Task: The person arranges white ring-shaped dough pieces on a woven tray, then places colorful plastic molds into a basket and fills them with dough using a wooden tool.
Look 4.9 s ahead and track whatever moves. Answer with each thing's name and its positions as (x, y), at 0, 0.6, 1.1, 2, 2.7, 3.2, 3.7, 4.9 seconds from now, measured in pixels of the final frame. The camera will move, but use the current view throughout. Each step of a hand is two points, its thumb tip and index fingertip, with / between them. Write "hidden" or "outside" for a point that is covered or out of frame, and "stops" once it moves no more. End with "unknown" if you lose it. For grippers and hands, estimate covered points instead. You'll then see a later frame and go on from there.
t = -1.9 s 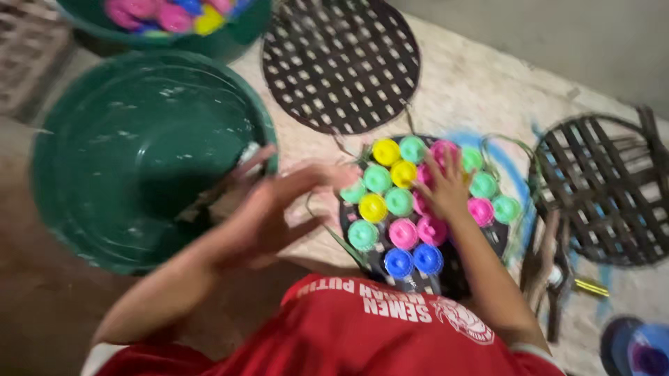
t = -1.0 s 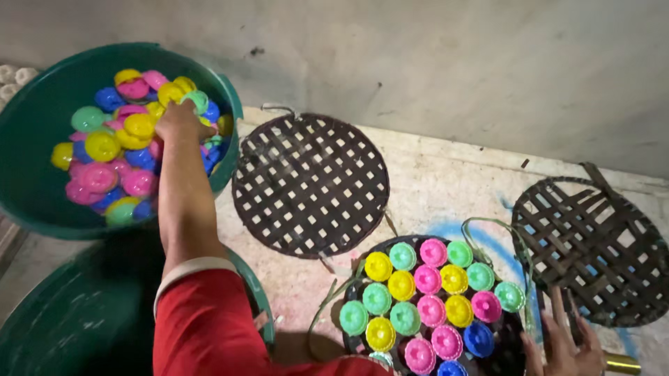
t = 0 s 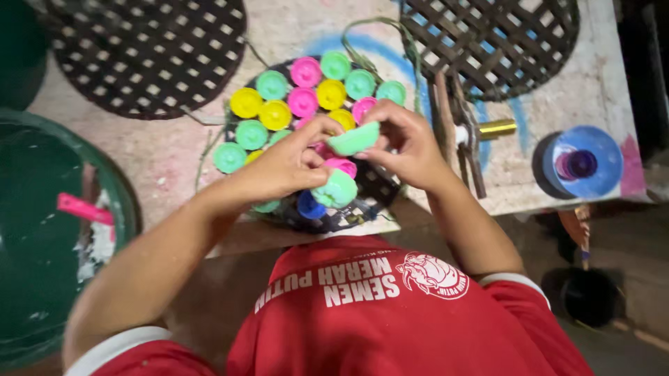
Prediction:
mint green plastic mold: (353, 139) (385, 144) stops
mint green plastic mold: (334, 189) (374, 191) (376, 178) (361, 185) stops
pink plastic mold: hidden (381, 181) (399, 166) (389, 175) stops
pink plastic mold: hidden hidden hidden hidden outside outside (356, 188) (374, 208)
blue plastic mold: hidden hidden hidden hidden hidden (100, 39) (314, 214) (288, 229)
left hand: (325, 175)/(342, 146) (383, 195)/(381, 167) (377, 197)/(382, 184) outside (14, 69)/outside (56, 24)/outside (299, 205)/(309, 189) (271, 229)/(261, 224)
right hand: (362, 156)/(366, 131) (393, 181)/(388, 173) (409, 162)/(412, 147) (387, 179)/(411, 150) (393, 175)/(406, 165) (345, 136)/(344, 111) (361, 207)/(356, 197) (304, 229)/(296, 218)

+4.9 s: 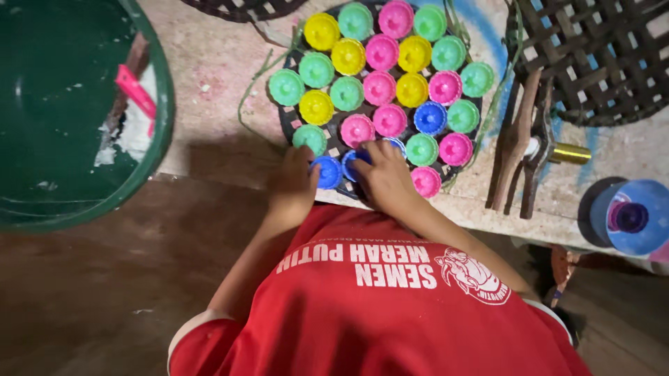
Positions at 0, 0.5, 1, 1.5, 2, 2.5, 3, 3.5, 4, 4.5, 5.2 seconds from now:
wooden dough press with brass nozzle: (529, 146) (529, 146) (529, 146) (529, 146) (529, 146) (529, 146) (556, 136) (366, 115) (330, 76) (325, 71) (330, 68)
blue plastic mold: (326, 172) (330, 155) stops
left hand: (321, 166)/(312, 158) (346, 150)/(328, 106) (321, 104)/(295, 63) (333, 110)/(317, 66) (388, 145)/(381, 94) (441, 198)/(449, 149) (459, 166)/(450, 114) (219, 33)/(271, 35) (209, 28)/(235, 36) (201, 14)/(231, 28) (210, 7)/(237, 21)
right hand: (356, 176)/(351, 163) (354, 181)/(361, 135) (333, 170)/(341, 119) (343, 161)/(361, 113) (428, 147)/(448, 117) (474, 183)/(494, 162) (530, 182)/(551, 161) (419, 117)/(402, 155) (354, 75)/(377, 108) (344, 77)/(364, 97) (350, 67)/(371, 93)

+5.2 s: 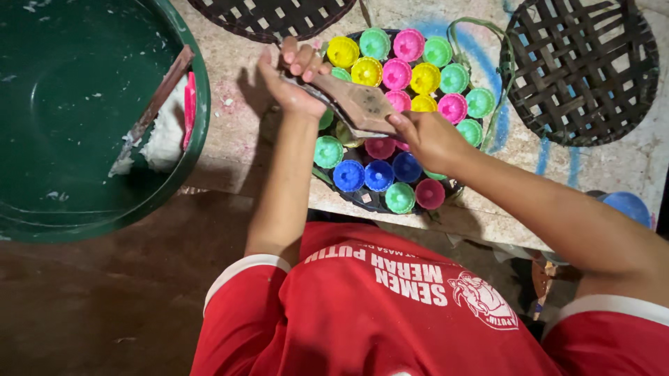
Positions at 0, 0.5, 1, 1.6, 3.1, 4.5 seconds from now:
wooden dough press with brass nozzle: (364, 109) (372, 102) (373, 95) (435, 78) outside outside
pink plastic spatula: (189, 107) (189, 107) (189, 107) (189, 107) (189, 107) outside
left hand: (265, 46)/(289, 61) (275, 39)/(297, 56) (316, 81)/(338, 99) (337, 171)/(348, 143) outside outside
right hand: (394, 115)/(405, 137) (401, 108)/(409, 127) (407, 108)/(413, 124) (474, 118)/(462, 139) outside outside

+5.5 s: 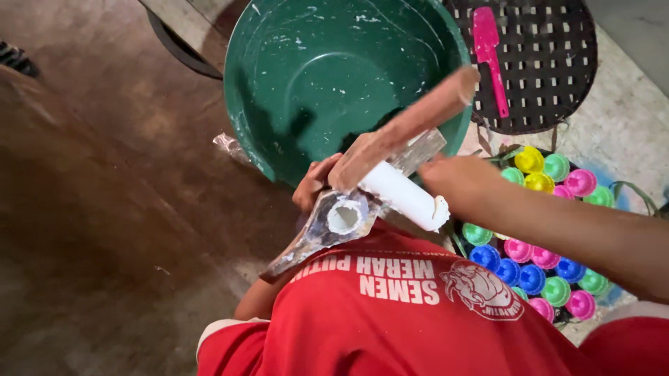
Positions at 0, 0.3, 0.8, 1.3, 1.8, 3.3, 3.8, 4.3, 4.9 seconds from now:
wooden dough press with brass nozzle: (350, 198) (340, 193) (321, 183) (288, 156) (337, 131) (315, 118) (282, 73) (299, 60) (292, 33)
long wooden spatula: hidden hidden hidden (427, 184) (427, 112) (472, 153) (453, 128) (397, 106) (411, 157)
left hand: (353, 185)/(341, 156) (360, 184)/(346, 155) (353, 184)/(333, 154) (335, 153)/(302, 121) (343, 144)/(336, 104) (336, 142)/(333, 102) (320, 88)/(300, 49) (316, 60)/(297, 22) (320, 70)/(319, 52)
right hand: (432, 195)/(432, 181) (404, 207)/(407, 200) (400, 190)/(402, 188) (477, 198)/(455, 187) (429, 145)/(407, 126) (464, 180)/(439, 144) (456, 150)/(439, 116) (402, 142)/(394, 104) (420, 165)/(414, 139)

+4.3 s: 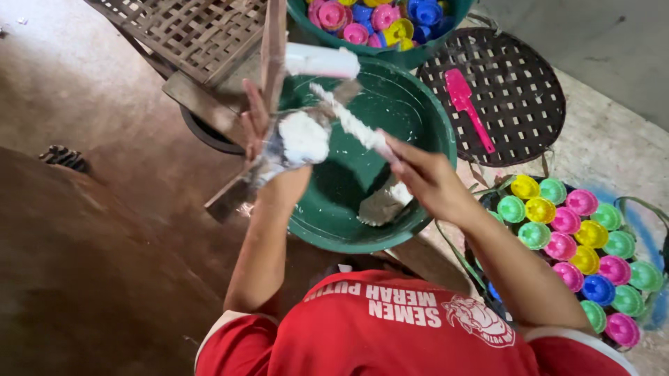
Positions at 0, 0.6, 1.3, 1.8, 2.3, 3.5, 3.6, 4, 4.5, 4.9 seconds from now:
wooden dough press with brass nozzle: (293, 125) (286, 106) (569, 262) outside (605, 254) (569, 230) (564, 230) (570, 226) (564, 231) (598, 231)
long wooden spatula: (389, 149) (410, 193) (394, 164) stops
left hand: (307, 123)/(288, 98) (312, 130)/(310, 117) (540, 284)/(551, 259) outside (527, 167)/(556, 176) (501, 157)/(516, 168) (500, 155)/(515, 166) (507, 151)/(521, 162) (497, 177)/(507, 182) (494, 246)/(507, 214)
right hand: (389, 179)/(377, 149) (411, 198)/(401, 176) (662, 321)/outside outside (658, 276)/(613, 309) (598, 254)/(589, 283) (593, 253)/(582, 283) (601, 248)/(591, 281) (610, 253)/(592, 278) (643, 260)/(609, 282)

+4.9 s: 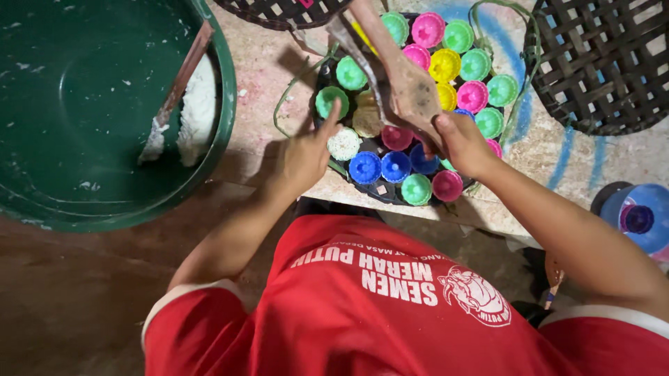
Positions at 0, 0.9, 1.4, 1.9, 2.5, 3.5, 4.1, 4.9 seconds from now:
wooden dough press with brass nozzle: (406, 96) (424, 102) (421, 103) (422, 98) (438, 88) (429, 117) outside outside
long wooden spatula: (179, 87) (179, 87) (179, 87) (179, 87) (179, 87) (179, 87) (179, 87) (157, 102)
left hand: (327, 145)/(326, 105) (344, 28)/(369, 49) (346, 24)/(366, 49) (350, 17)/(370, 42) (365, 4)/(383, 28) (420, 142)/(438, 116) outside/(309, 370) outside
right hand: (442, 117)/(427, 145) (465, 108)/(464, 149) (456, 112)/(459, 149) (456, 110)/(456, 141) (469, 99)/(468, 126) (480, 167)/(486, 149) outside/(419, 343) (64, 122)/(40, 113)

